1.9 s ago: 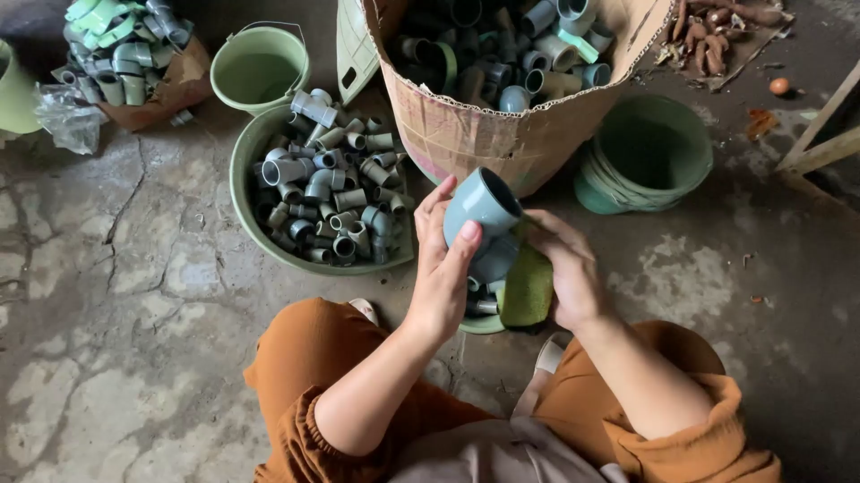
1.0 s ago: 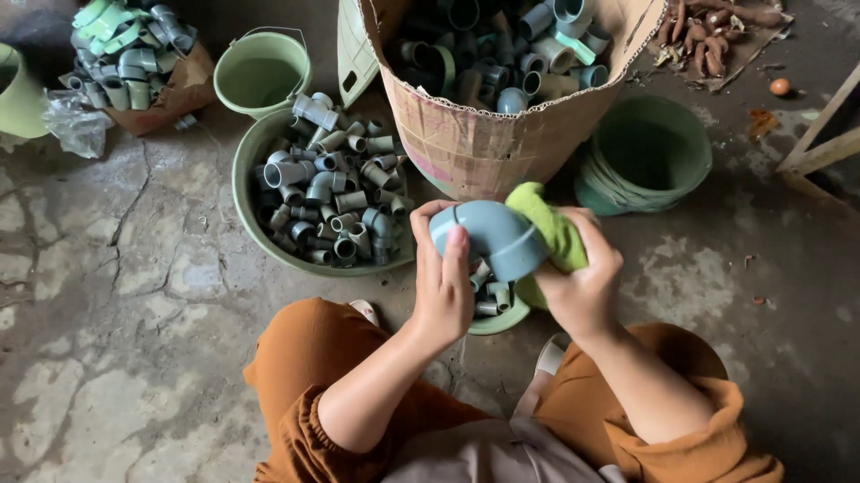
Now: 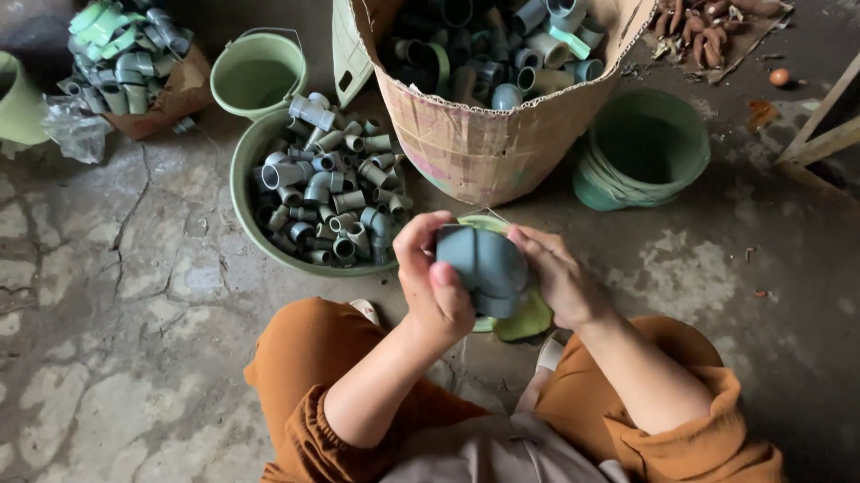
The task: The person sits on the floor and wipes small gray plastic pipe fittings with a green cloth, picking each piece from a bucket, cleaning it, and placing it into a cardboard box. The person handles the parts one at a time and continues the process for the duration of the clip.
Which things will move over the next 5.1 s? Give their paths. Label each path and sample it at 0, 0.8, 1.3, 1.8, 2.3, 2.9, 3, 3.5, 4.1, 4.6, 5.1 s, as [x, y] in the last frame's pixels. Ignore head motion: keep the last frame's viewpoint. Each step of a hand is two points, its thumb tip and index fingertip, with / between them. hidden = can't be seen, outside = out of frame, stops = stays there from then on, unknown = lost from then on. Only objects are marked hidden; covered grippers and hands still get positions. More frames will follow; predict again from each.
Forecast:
green cloth: [521, 306] [632, 170] [659, 182] [629, 170] [519, 192] [468, 234] [516, 222] [517, 261] [516, 220] [507, 230] [509, 226]
small gray pipe fitting: hidden hidden hidden hidden hidden [441, 173] [452, 185] [489, 215] [481, 204] stops
left hand: [434, 274]/[435, 217] [463, 87]/[460, 88] [504, 266]/[498, 265] [487, 257]/[482, 259] [536, 238]/[533, 234] [425, 160]/[433, 165] [440, 171]/[449, 176] [493, 226]/[484, 219] [497, 217]/[478, 192] [489, 207]/[474, 180] [488, 213]/[474, 199]
right hand: [509, 230]/[485, 232] [675, 125]/[634, 125] [703, 130]/[671, 133] [668, 127]/[641, 137] [530, 199]/[522, 189] [475, 253]/[474, 243] [525, 213]/[526, 206] [521, 212]/[501, 205] [501, 244]/[518, 205] [503, 234]/[512, 205] [505, 227]/[509, 197]

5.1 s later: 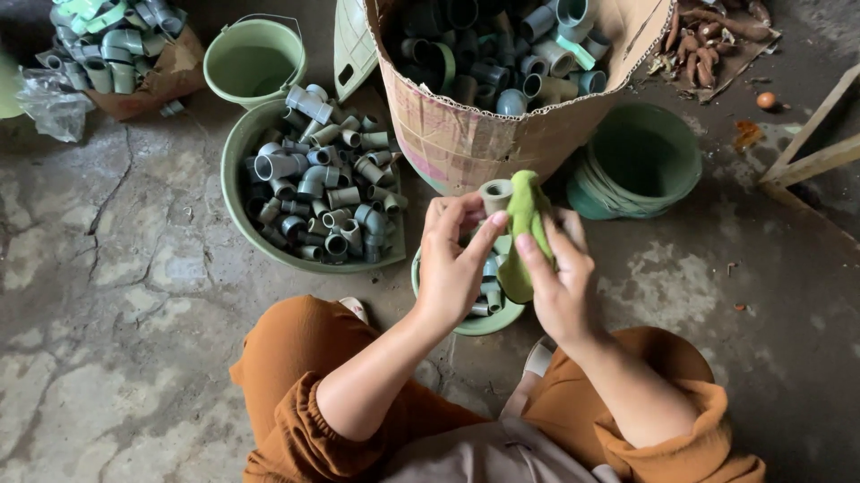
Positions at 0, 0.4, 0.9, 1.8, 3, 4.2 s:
green cloth: [524, 231] [522, 230] [520, 297] [607, 194] [652, 177] [539, 217]
small gray pipe fitting: [496, 200] [494, 204] [507, 223] [495, 216] hidden hidden
left hand: [503, 217]/[486, 201] [496, 210]/[485, 200] [520, 239]/[507, 199] [491, 192]/[502, 207] [495, 276]/[499, 273] [494, 225]/[494, 199]
right hand: [520, 232]/[525, 201] [513, 237]/[518, 212] [516, 231]/[501, 226] [627, 165]/[627, 159] [674, 145]/[657, 148] [550, 239]/[535, 213]

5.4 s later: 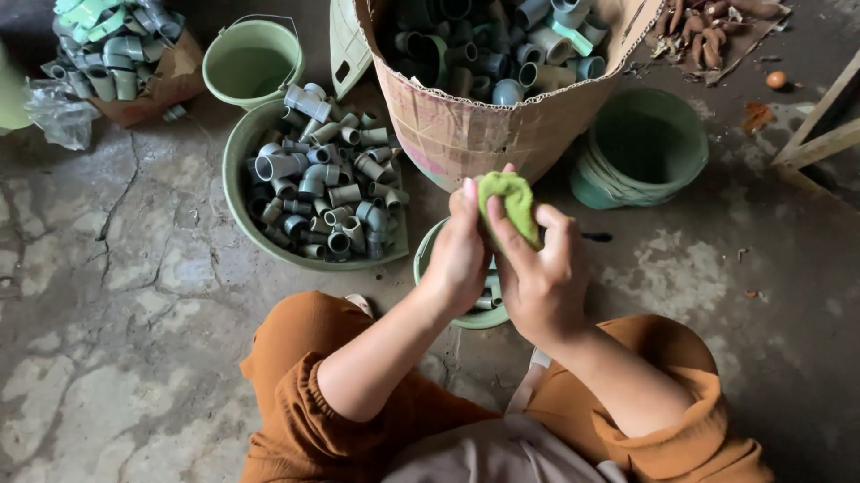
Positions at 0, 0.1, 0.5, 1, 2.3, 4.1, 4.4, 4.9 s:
green cloth: [508, 205] [500, 214] [517, 209] [519, 219] [537, 241] [634, 167] [644, 166] [620, 179]
small gray pipe fitting: hidden hidden hidden [481, 200] [508, 182] hidden hidden hidden
left hand: [467, 188]/[500, 170] [452, 171]/[484, 161] [474, 183]/[519, 162] [508, 201]/[492, 190] [514, 191]/[493, 176] unknown
right hand: [505, 232]/[492, 202] [499, 239]/[478, 216] [516, 240]/[505, 201] [514, 235]/[512, 202] [541, 203]/[534, 181] [669, 135]/[654, 134] [674, 135]/[669, 131] [649, 137]/[636, 141]

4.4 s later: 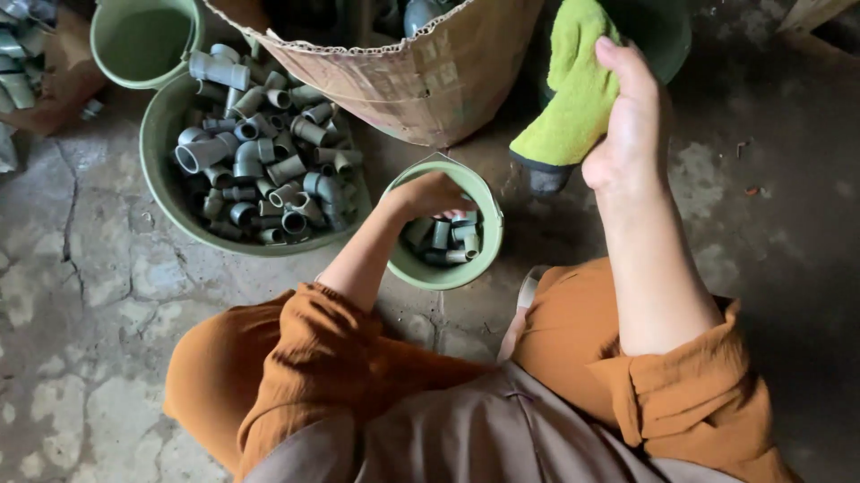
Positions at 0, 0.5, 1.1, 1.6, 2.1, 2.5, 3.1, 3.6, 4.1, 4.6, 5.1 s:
green cloth: [571, 94] [549, 113] [523, 97] [428, 178] [411, 204] [446, 240] [435, 237] [430, 228] [415, 226] [417, 219] [428, 277]
small gray pipe fitting: hidden hidden [436, 120] [391, 171] [363, 171] [387, 187] [380, 179] [380, 172] [371, 167] [361, 184] [326, 188]
left hand: [474, 205]/[459, 218] [444, 209]/[432, 206] [453, 140]/[450, 123] [414, 191]/[407, 179] [394, 196]/[356, 136] [405, 218]/[361, 161] [393, 198]/[351, 128] [392, 196]/[372, 161] [385, 186]/[368, 161] [385, 184]/[372, 157] [364, 197]/[322, 153]
right hand: [600, 46]/[597, 41] [573, 53]/[564, 59] [489, 100]/[537, 42] [422, 177]/[426, 133] [410, 213]/[392, 162] [413, 171]/[411, 147] [404, 184]/[408, 159] [407, 192]/[407, 182] [392, 195]/[395, 171] [388, 214]/[389, 170] [385, 241]/[389, 218]

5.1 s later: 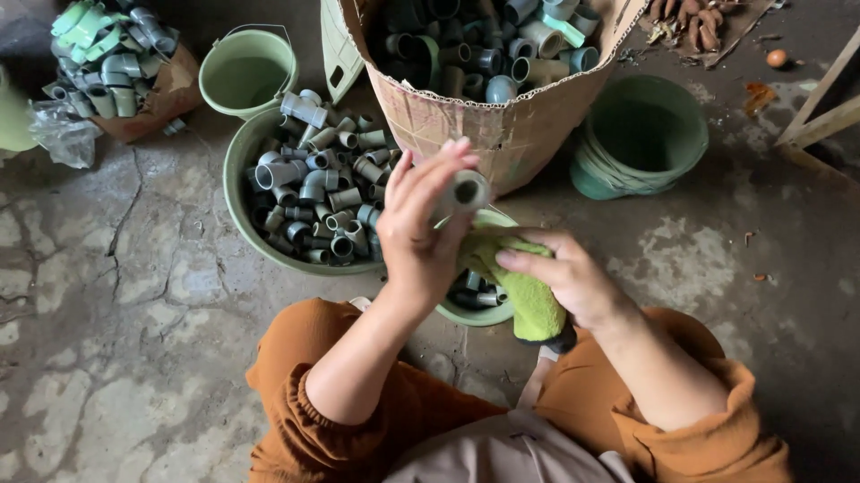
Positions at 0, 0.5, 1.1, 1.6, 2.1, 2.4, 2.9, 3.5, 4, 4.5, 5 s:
green cloth: [521, 282] [510, 231] [642, 158] [666, 172] [671, 160] [659, 159] [563, 197] [480, 225] [583, 173] [556, 200] [525, 191]
gray straight pipe coupling: hidden hidden hidden hidden hidden [532, 233] [520, 209] [431, 176] [495, 248] stops
right hand: [493, 246]/[490, 231] [515, 258]/[495, 234] [648, 126]/[643, 110] [678, 126]/[674, 114] [676, 128]/[677, 106] [687, 131]/[670, 125] [548, 219]/[557, 165] [488, 256]/[469, 233] [611, 154]/[609, 139] [565, 202]/[536, 159] [524, 212]/[548, 178]

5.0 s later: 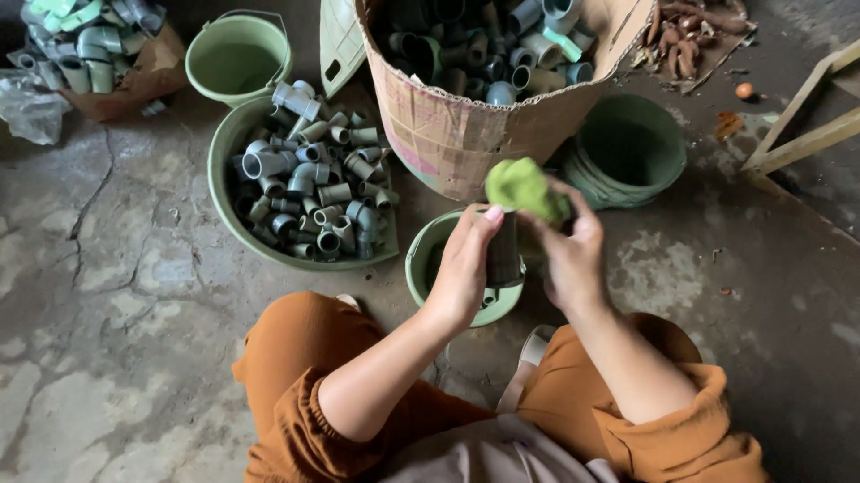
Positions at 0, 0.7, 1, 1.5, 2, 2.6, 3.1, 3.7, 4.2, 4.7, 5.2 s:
green cloth: [525, 192] [516, 212] [508, 218] [535, 215] [528, 247] [525, 224] [519, 245] [523, 218] [516, 235] [532, 275] [513, 219]
gray straight pipe coupling: [503, 248] [485, 226] [475, 212] [458, 200] [493, 232] [489, 224] [505, 211] [488, 206] [491, 213] [493, 212] [470, 201]
left hand: [498, 210]/[514, 223] [486, 205]/[491, 202] [479, 203]/[486, 202] [426, 178]/[456, 166] [510, 243]/[480, 203] [456, 188]/[480, 183] [494, 203]/[487, 181] [475, 194]/[470, 175] [464, 196]/[480, 196] [543, 236]/[498, 176] [483, 224]/[468, 186]
right hand: [524, 213]/[548, 180] [516, 225]/[515, 187] [506, 243]/[507, 205] [531, 227]/[536, 201] [520, 232]/[517, 212] [510, 231]/[516, 205] [524, 210]/[536, 193] [504, 235]/[517, 200] [509, 233]/[505, 199] [511, 248]/[499, 213] [519, 250]/[502, 229]

